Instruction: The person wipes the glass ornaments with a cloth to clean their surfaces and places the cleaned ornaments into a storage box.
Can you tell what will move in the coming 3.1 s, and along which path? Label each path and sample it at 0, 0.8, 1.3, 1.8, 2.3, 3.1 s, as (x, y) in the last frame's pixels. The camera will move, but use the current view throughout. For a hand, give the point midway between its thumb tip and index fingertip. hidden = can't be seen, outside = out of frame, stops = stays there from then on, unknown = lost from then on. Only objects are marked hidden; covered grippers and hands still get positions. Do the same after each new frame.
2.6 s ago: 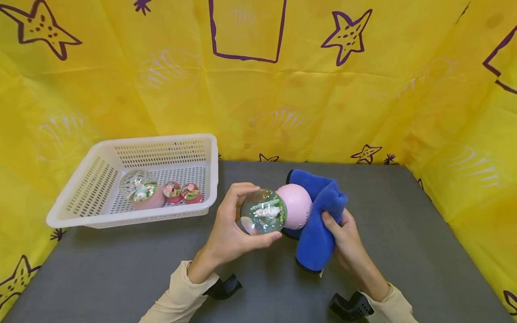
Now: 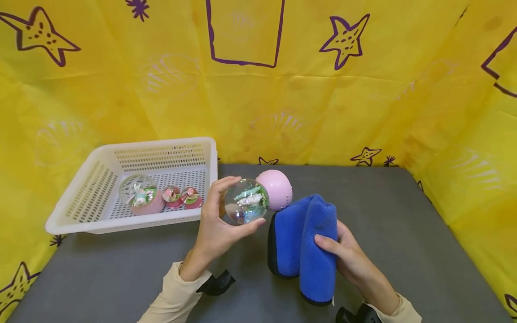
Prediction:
glass snow globe with pink base: (256, 196) (194, 168) (180, 158) (178, 159) (183, 165) (187, 170)
left hand: (248, 202) (185, 165) (172, 148) (176, 153) (182, 160) (181, 161)
right hand: (311, 230) (306, 219) (305, 219) (302, 221) (295, 226) (295, 227)

